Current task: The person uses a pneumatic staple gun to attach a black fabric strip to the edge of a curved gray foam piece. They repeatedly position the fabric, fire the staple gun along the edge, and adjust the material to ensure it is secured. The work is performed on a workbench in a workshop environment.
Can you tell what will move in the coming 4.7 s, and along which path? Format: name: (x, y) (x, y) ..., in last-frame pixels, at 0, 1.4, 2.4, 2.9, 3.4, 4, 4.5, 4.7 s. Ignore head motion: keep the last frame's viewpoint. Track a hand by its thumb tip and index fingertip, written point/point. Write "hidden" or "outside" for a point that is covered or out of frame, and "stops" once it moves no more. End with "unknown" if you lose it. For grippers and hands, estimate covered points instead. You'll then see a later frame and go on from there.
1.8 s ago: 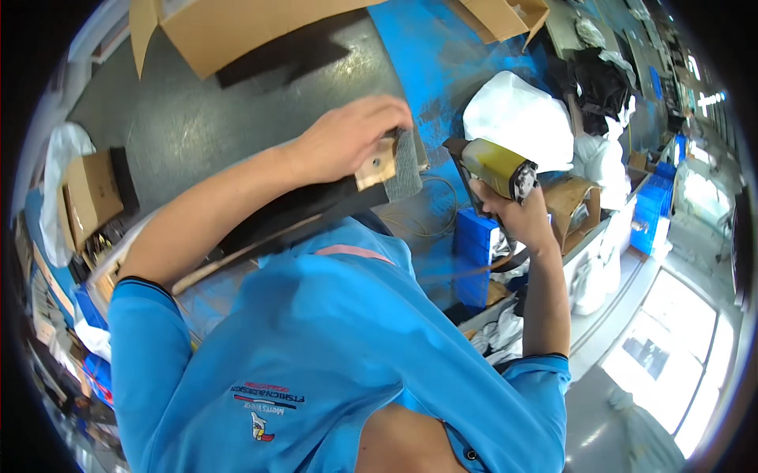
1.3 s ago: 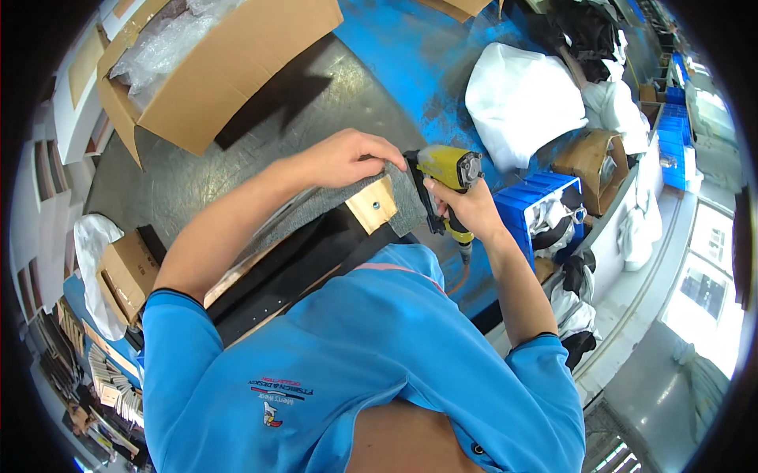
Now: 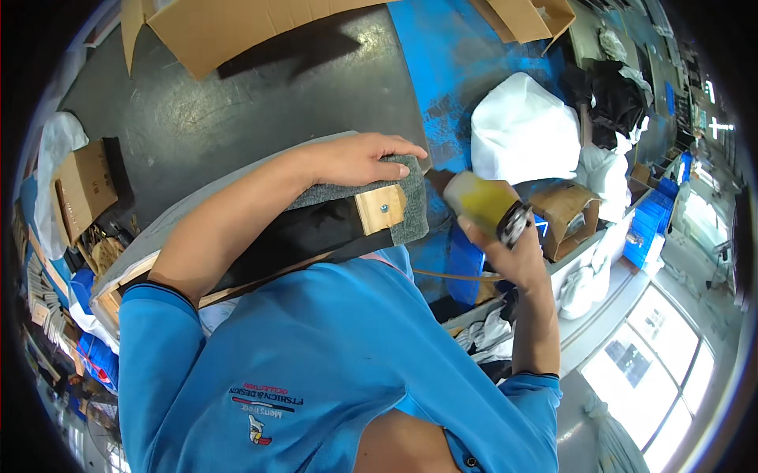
yellow pneumatic staple gun: (483, 208) (510, 217) (460, 183) (459, 215) (472, 222) (370, 217) (252, 244) (247, 257)
curved wooden frame with gray upholstery: (267, 225) (255, 211) (238, 243) (241, 246) (242, 243) (194, 266) (185, 288) (200, 299)
left hand: (403, 173)/(423, 156) (425, 234)/(432, 188) (402, 236)/(418, 209) (394, 240)/(407, 220) (391, 257)/(394, 252) (108, 315)/(96, 318) (146, 330)/(139, 312) (163, 346)/(157, 329)
right hand: (463, 221)/(468, 186) (493, 230)/(496, 221) (460, 212)/(444, 171) (471, 234)/(440, 194) (466, 237)/(450, 201) (357, 248)/(368, 234) (277, 262)/(241, 234) (273, 275)/(235, 248)

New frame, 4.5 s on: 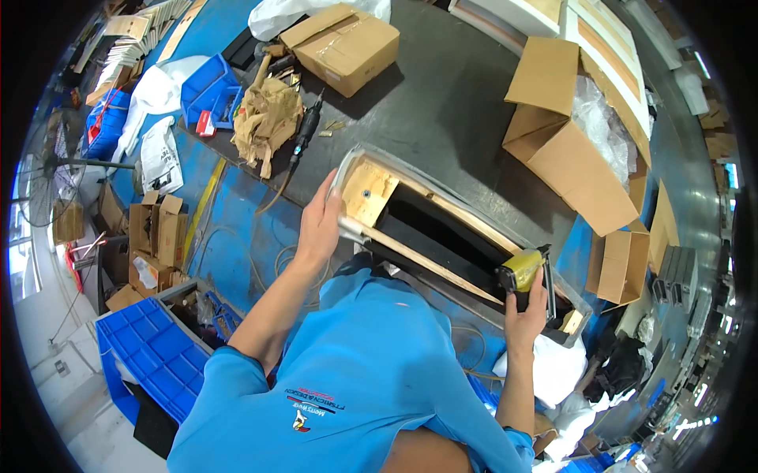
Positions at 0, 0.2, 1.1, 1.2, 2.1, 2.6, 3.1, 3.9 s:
yellow pneumatic staple gun: (523, 276) (511, 277) (433, 280) (415, 262) (386, 242) (361, 224) (471, 278) (454, 257)
curved wooden frame with gray upholstery: (450, 236) (439, 254) (443, 260) (454, 259) (436, 248) (425, 240) (416, 247) (433, 260)
left hand: (335, 192)/(334, 173) (318, 222)/(316, 203) (356, 233)/(382, 206) (354, 232)/(380, 209) (353, 199)/(378, 197) (338, 204)/(374, 185) (319, 265)/(333, 244) (344, 266)/(347, 263)
right hand: (510, 297)/(541, 267) (498, 300)/(527, 268) (414, 284)/(421, 287) (390, 273)/(398, 271) (360, 260)/(365, 261) (345, 248)/(353, 242) (451, 280)/(452, 278) (434, 263)/(446, 257)

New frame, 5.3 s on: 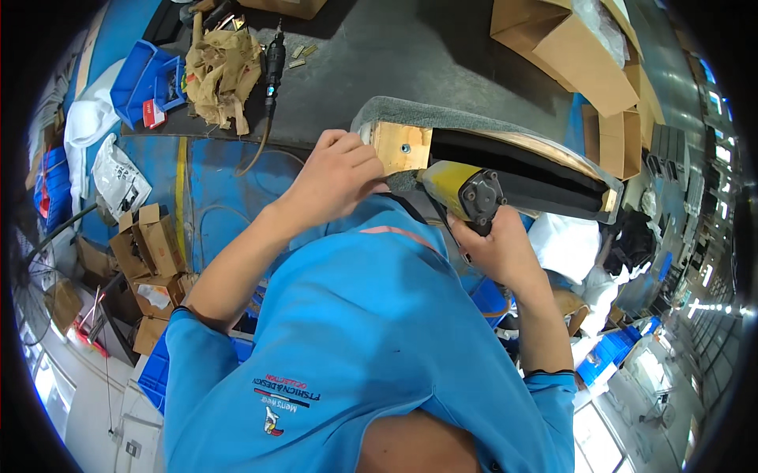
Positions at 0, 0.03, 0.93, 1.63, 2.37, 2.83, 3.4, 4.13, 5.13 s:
yellow pneumatic staple gun: (462, 195) (459, 194) (432, 195) (543, 151) (378, 77) (376, 73) (380, 69) (436, 100) (495, 108)
curved wooden frame with gray upholstery: (497, 166) (497, 164) (481, 158) (475, 153) (467, 150) (475, 153) (470, 149) (467, 151) (459, 154)
left hand: (379, 191)/(374, 176) (379, 191)/(374, 176) (393, 153)/(391, 141) (380, 121)/(366, 112) (370, 101)/(385, 97) (390, 110)/(381, 100) (392, 109)/(384, 95) (402, 118)/(384, 91) (404, 158)/(369, 107)
right hand: (451, 224)/(453, 213) (451, 224)/(453, 213) (420, 231)/(427, 218) (525, 169)/(532, 177) (381, 113)/(376, 102) (374, 103)/(379, 96) (382, 86)/(388, 83) (469, 106)/(398, 87) (495, 144)/(488, 117)

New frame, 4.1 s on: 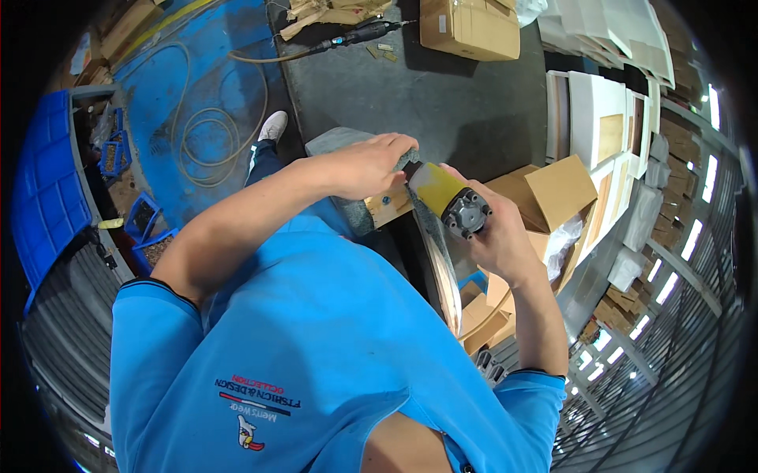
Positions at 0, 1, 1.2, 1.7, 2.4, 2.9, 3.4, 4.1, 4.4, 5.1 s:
yellow pneumatic staple gun: (445, 199) (462, 241) (450, 282) (452, 278) (452, 278) (440, 280) (436, 279) (406, 231) (400, 230) (395, 233)
curved wooden frame with gray upholstery: (409, 242) (409, 240) (406, 238) (416, 212) (419, 219) (403, 237) (404, 235) (411, 197) stops
left hand: (399, 176)/(411, 148) (373, 201)/(396, 145) (339, 195)/(364, 153) (338, 181)/(357, 148) (343, 174)/(364, 145) (346, 183)/(371, 154) (348, 192)/(378, 157) (348, 191)/(389, 172) (350, 193)/(392, 174) (340, 194)/(388, 171)
right hand: (457, 224)/(442, 166) (440, 260)/(452, 240) (431, 295)/(474, 274) (379, 224)/(384, 201) (356, 224)/(356, 191) (427, 304)/(461, 281) (415, 299)/(452, 275) (388, 256)/(393, 250) (382, 252)/(386, 245) (374, 254)/(378, 245)

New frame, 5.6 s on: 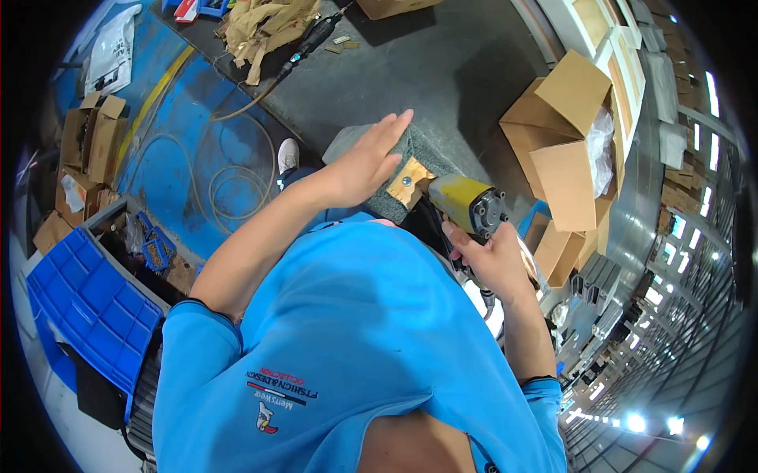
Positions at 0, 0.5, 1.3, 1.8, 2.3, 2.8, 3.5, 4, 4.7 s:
yellow pneumatic staple gun: (464, 206) (441, 203) (486, 298) (513, 320) (515, 320) (532, 321) (538, 303) (537, 298) (532, 297)
curved wooden frame with gray upholstery: (432, 207) (438, 179) (476, 237) (487, 249) (462, 236) (495, 265) (489, 265) (465, 244) (488, 260)
left hand: (395, 158)/(403, 116) (388, 200)/(404, 118) (455, 207)/(464, 182) (513, 233)/(514, 231) (506, 242)/(493, 239) (518, 271)/(529, 278) (515, 275)/(541, 266) (509, 238)/(502, 236) (503, 260)/(520, 254)
right hand: (446, 228)/(448, 222) (430, 231)/(432, 211) (473, 293)/(467, 292) (507, 311)/(500, 309) (510, 313)/(505, 310) (530, 314)/(520, 312) (531, 302)/(523, 299) (530, 296)/(519, 296) (525, 296)/(515, 296)

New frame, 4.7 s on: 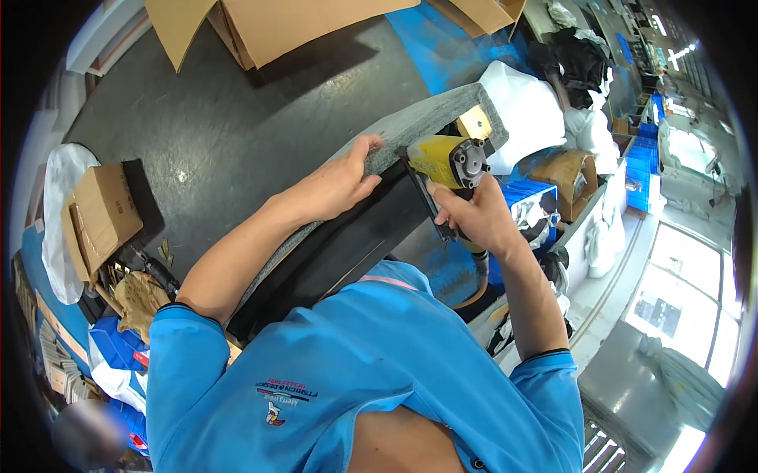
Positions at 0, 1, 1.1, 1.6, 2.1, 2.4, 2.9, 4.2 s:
yellow pneumatic staple gun: (445, 168) (415, 194) (409, 202) (366, 243) (366, 240) (365, 245) (324, 278) (297, 309)
curved wooden frame with gray upholstery: (361, 213) (338, 233) (338, 236) (324, 244) (316, 242) (308, 262) (305, 264) (292, 265)
left hand: (374, 182)/(382, 139) (328, 218)/(349, 185) (328, 225)/(351, 196) (324, 234)/(328, 166) (288, 207)/(310, 196) (292, 256)/(315, 224) (289, 262)/(289, 217) (269, 283)/(266, 234)
right hand: (431, 190)/(431, 191) (395, 217)/(398, 218) (392, 223)/(396, 225) (351, 268)/(359, 270) (347, 259)/(351, 261) (343, 266)/(349, 264) (311, 302)/(322, 303) (282, 330)/(293, 326)

